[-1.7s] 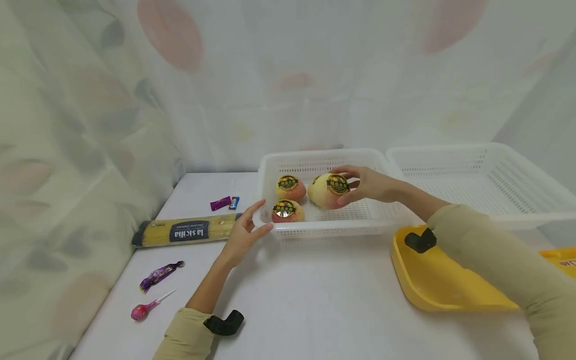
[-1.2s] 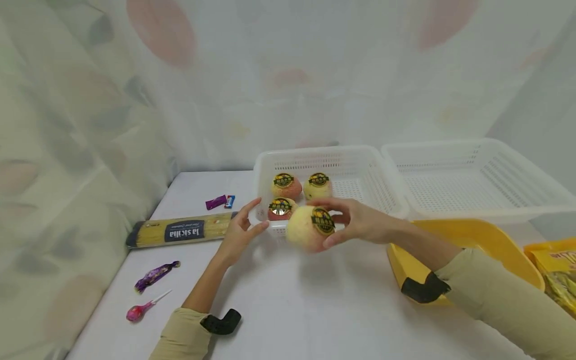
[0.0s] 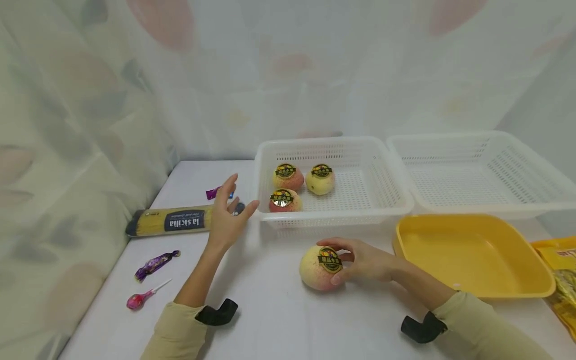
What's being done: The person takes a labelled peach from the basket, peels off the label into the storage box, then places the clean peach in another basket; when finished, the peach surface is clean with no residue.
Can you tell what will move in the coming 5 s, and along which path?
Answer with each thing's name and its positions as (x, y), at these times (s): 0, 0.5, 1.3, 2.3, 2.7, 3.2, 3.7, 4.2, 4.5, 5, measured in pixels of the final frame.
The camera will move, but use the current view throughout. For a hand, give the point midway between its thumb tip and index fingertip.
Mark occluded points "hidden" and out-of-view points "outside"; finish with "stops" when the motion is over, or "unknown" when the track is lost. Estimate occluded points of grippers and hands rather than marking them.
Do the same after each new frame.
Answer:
black and yellow sticker label: (329, 260) (329, 260) (326, 258) (326, 258) (343, 247) (412, 236) (417, 249) (414, 246) (414, 245) (419, 248)
left hand: (242, 190) (310, 249) (313, 262) stops
right hand: (319, 262) (317, 261) (320, 260) (324, 252) (342, 241) (414, 233) (416, 246) (412, 245) (413, 243) (396, 235)

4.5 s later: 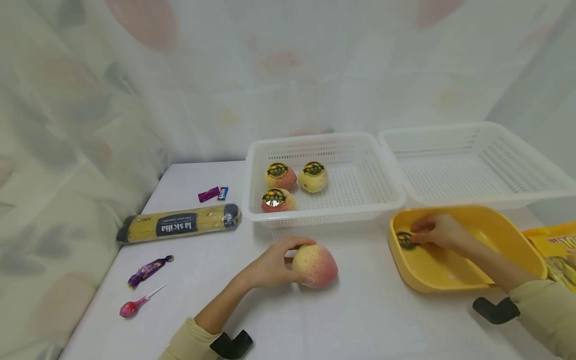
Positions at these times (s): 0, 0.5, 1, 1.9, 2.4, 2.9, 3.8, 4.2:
yellow-pink peach: (315, 266) (315, 266) (315, 266) (320, 263) (322, 262) (334, 257) (390, 181) (410, 143)
left hand: (307, 262) (307, 262) (308, 263) (271, 220) (239, 200) (245, 201) stops
right hand: (407, 237) (388, 230) (322, 257) (314, 258) (316, 256) (329, 252) (388, 175) (406, 139)

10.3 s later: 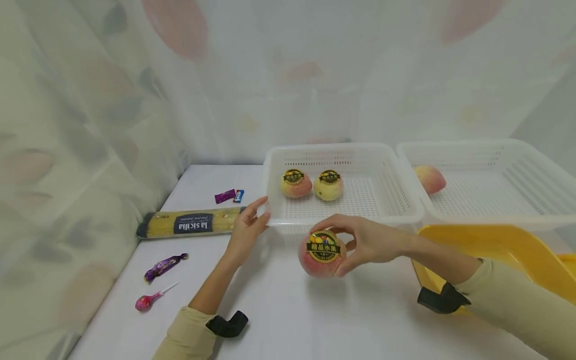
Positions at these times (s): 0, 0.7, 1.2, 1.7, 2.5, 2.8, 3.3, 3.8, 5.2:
reddish peach: (322, 254) (334, 277) stops
black and yellow sticker label: (323, 247) (332, 269) (333, 269) (334, 268) (335, 267) (335, 268) (336, 269) (336, 269) (454, 267)
left hand: (262, 205) (260, 204) (261, 201) (318, 259) (325, 273) stops
right hand: (317, 253) (326, 276) (328, 274) (328, 274) (341, 250) (341, 254) (333, 260) (333, 261) (450, 263)

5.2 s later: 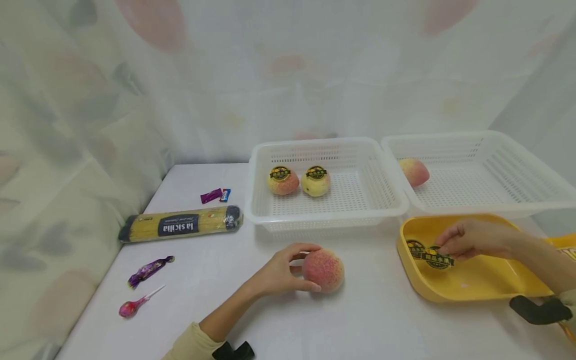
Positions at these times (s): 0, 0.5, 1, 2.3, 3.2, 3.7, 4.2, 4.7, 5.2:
reddish peach: (323, 271) (323, 270) (324, 270) (323, 269) (325, 268) (325, 268) (327, 263) (329, 262) (377, 206)
black and yellow sticker label: (438, 258) (433, 274) stops
left hand: (314, 269) (313, 268) (313, 267) (313, 268) (280, 229) (239, 200) (247, 203) stops
right hand: (434, 253) (425, 270) (423, 267) (320, 256) (312, 263) (314, 261) (319, 255) (323, 253) (375, 200)

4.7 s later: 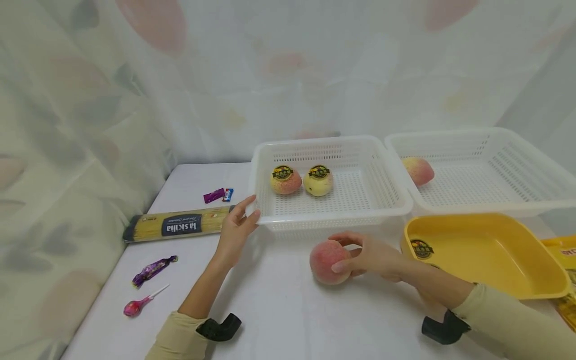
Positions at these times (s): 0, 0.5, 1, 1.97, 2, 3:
reddish peach: (331, 263) (380, 207) (437, 174) (437, 196) stops
right hand: (326, 253) (378, 201) (436, 170) (429, 190) (430, 189) (433, 138)

